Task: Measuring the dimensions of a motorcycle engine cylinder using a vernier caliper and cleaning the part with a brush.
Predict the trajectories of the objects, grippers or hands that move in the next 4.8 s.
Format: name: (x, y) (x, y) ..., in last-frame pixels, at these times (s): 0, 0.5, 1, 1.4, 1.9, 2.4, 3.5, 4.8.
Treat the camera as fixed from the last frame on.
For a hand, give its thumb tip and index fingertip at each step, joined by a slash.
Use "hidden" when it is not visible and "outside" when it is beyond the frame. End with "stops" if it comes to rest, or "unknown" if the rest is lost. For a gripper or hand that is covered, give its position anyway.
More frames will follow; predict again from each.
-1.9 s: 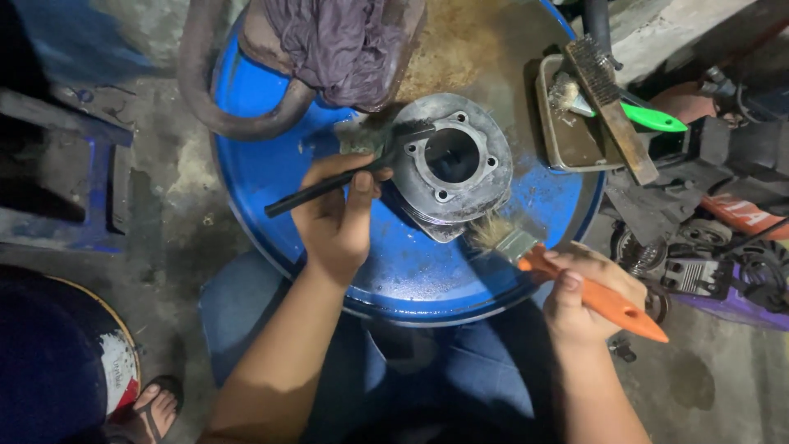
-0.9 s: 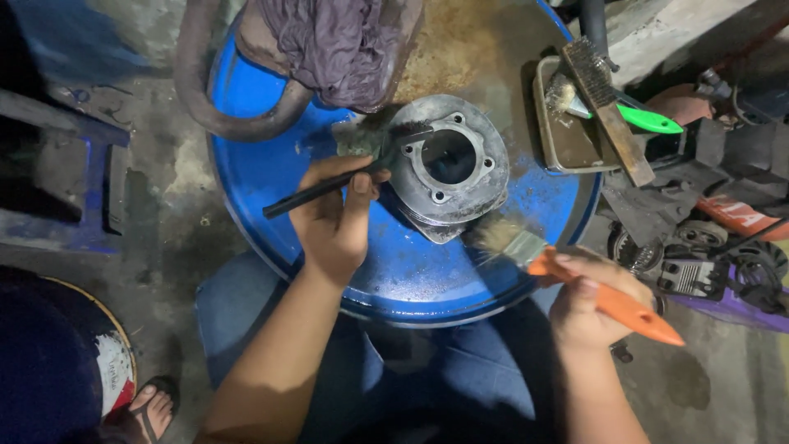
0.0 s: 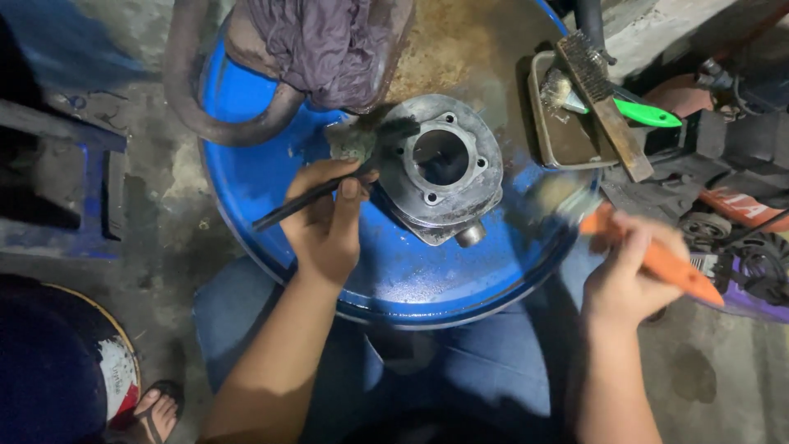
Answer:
orange-handled paintbrush: (616, 232) (596, 174) (586, 163) stops
slim black wire brush: (338, 181) (353, 193) (441, 240) (546, 250) (575, 175) (563, 203) (561, 191) (581, 234)
left hand: (353, 185)/(354, 169) (368, 190)/(374, 170) (436, 254)/(457, 246) (516, 298)/(553, 279) (527, 113)/(526, 85) (532, 81)/(509, 92) (487, 153)/(492, 123) (489, 151)/(491, 119)
right hand: (642, 227)/(626, 226) (614, 189)/(646, 161) (600, 222)/(595, 200) (556, 243)/(542, 252) (559, 171)/(575, 141) (549, 216)/(537, 198) (561, 207)/(567, 182) (648, 221)/(607, 227)

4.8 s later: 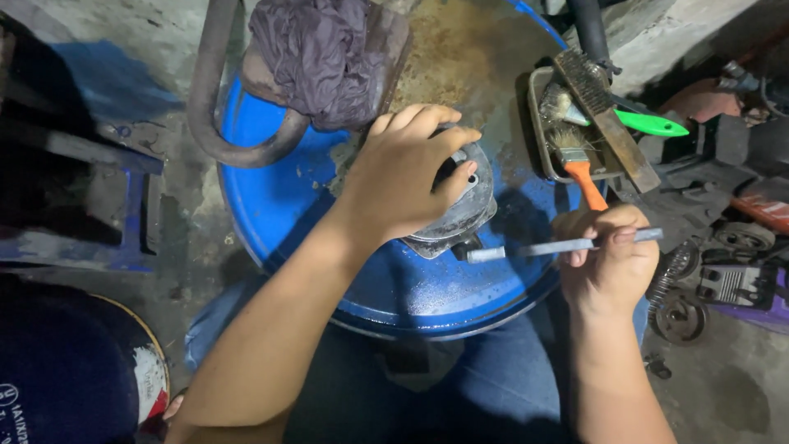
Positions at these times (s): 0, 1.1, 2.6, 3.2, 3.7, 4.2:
slim black wire brush: (563, 245) (558, 225) (554, 230) (547, 236) (546, 235) (537, 240)
right hand: (625, 232)/(592, 239) (608, 200)/(588, 204) (604, 204)/(576, 213) (599, 213)/(582, 228) (596, 211)/(573, 219) (581, 216)/(558, 228)

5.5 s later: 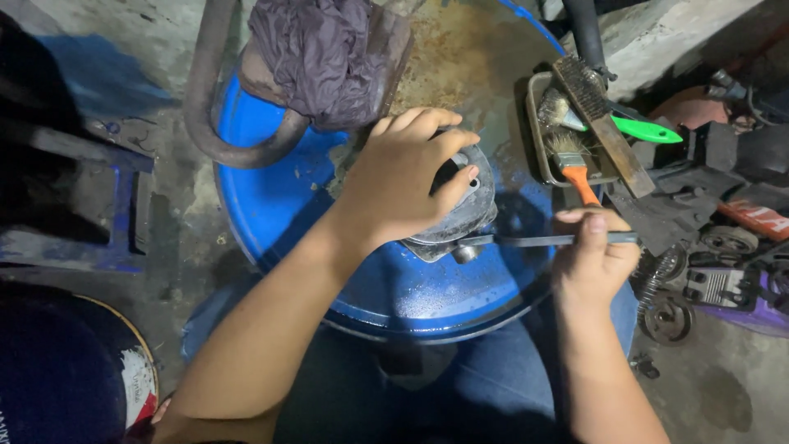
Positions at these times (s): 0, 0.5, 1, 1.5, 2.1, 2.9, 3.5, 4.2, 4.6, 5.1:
slim black wire brush: (546, 241) (543, 237) (559, 232) (523, 245) (524, 251) (554, 242) (520, 248) (548, 237) (538, 239) (521, 245)
right hand: (598, 217)/(568, 221) (593, 215)/(562, 223) (610, 211)/(577, 226) (566, 222)/(539, 232) (565, 234)/(543, 220) (608, 220)/(580, 230) (561, 225)/(534, 230) (597, 216)/(565, 218) (581, 216)/(549, 216) (569, 222)/(540, 220)

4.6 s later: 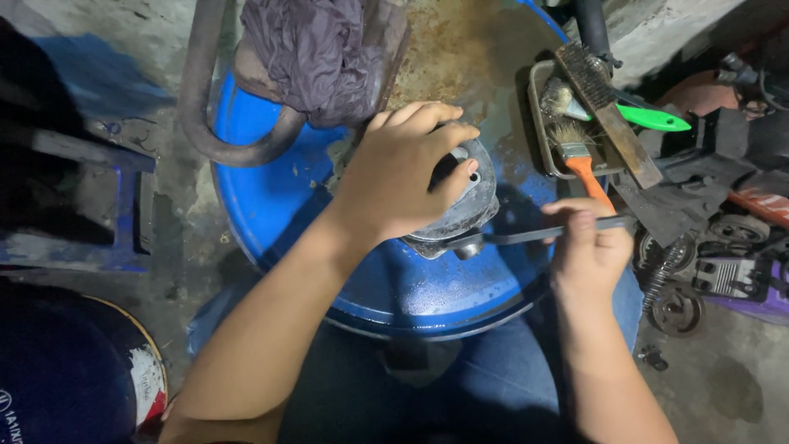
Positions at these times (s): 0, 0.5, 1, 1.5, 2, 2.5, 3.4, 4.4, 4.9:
slim black wire brush: (540, 233) (523, 239) (532, 243) (546, 229) (568, 221) (564, 223) (566, 221) (552, 234) (547, 232)
left hand: (472, 165)/(474, 136) (472, 164)/(472, 131) (472, 165)/(472, 135) (470, 165)/(473, 135) (473, 173)/(474, 134) (477, 184)/(475, 135) (475, 179)/(474, 135) stops
right hand: (584, 209)/(552, 209) (572, 215)/(542, 213) (579, 225)/(548, 219) (592, 204)/(557, 200) (625, 198)/(588, 213) (614, 202)/(592, 211) (621, 204)/(593, 214) (601, 224)/(572, 229) (601, 217)/(568, 224)

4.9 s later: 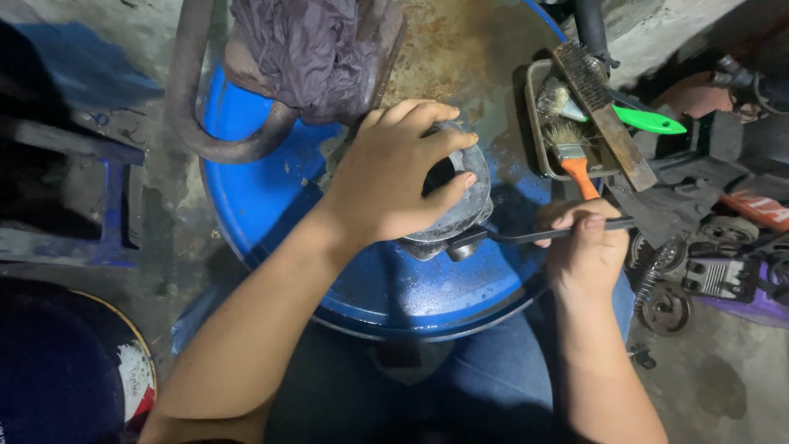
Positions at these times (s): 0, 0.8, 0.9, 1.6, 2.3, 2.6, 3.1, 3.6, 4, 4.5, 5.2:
slim black wire brush: (541, 234) (547, 240) (538, 243) (499, 248) (551, 224) (510, 238) (513, 236) (533, 230) (520, 236) (539, 228) (515, 241)
right hand: (595, 220)/(562, 226) (595, 224)/(571, 232) (587, 227)/(572, 230) (537, 232)/(524, 233) (602, 199)/(581, 209) (553, 215)/(525, 225) (556, 215)/(528, 209) (581, 210)/(552, 186) (566, 214)/(542, 193) (589, 206)/(562, 182) (561, 224)/(536, 210)

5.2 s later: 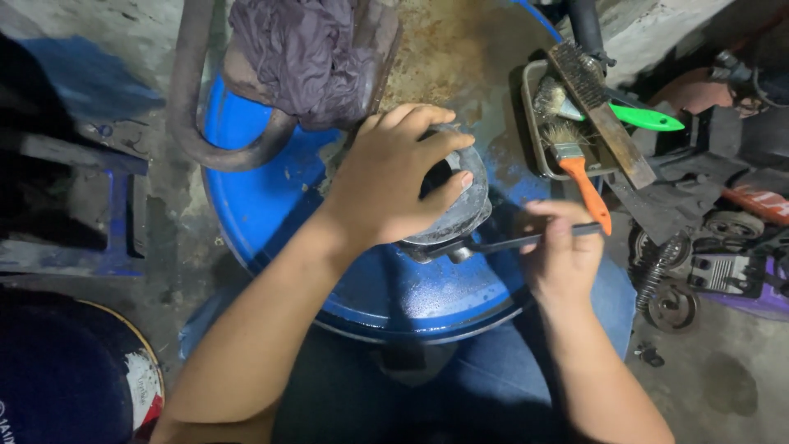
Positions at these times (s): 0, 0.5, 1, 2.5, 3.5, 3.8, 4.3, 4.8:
slim black wire brush: (514, 243) (500, 250) (509, 242) (519, 239) (526, 239) (527, 236) (514, 243) (537, 232)
right hand: (559, 225)/(534, 212) (542, 232)/(512, 221) (553, 224)/(527, 219) (565, 225)/(533, 222) (573, 217)/(539, 229) (583, 209)/(539, 225) (563, 221)/(532, 234) (594, 207)/(553, 222)

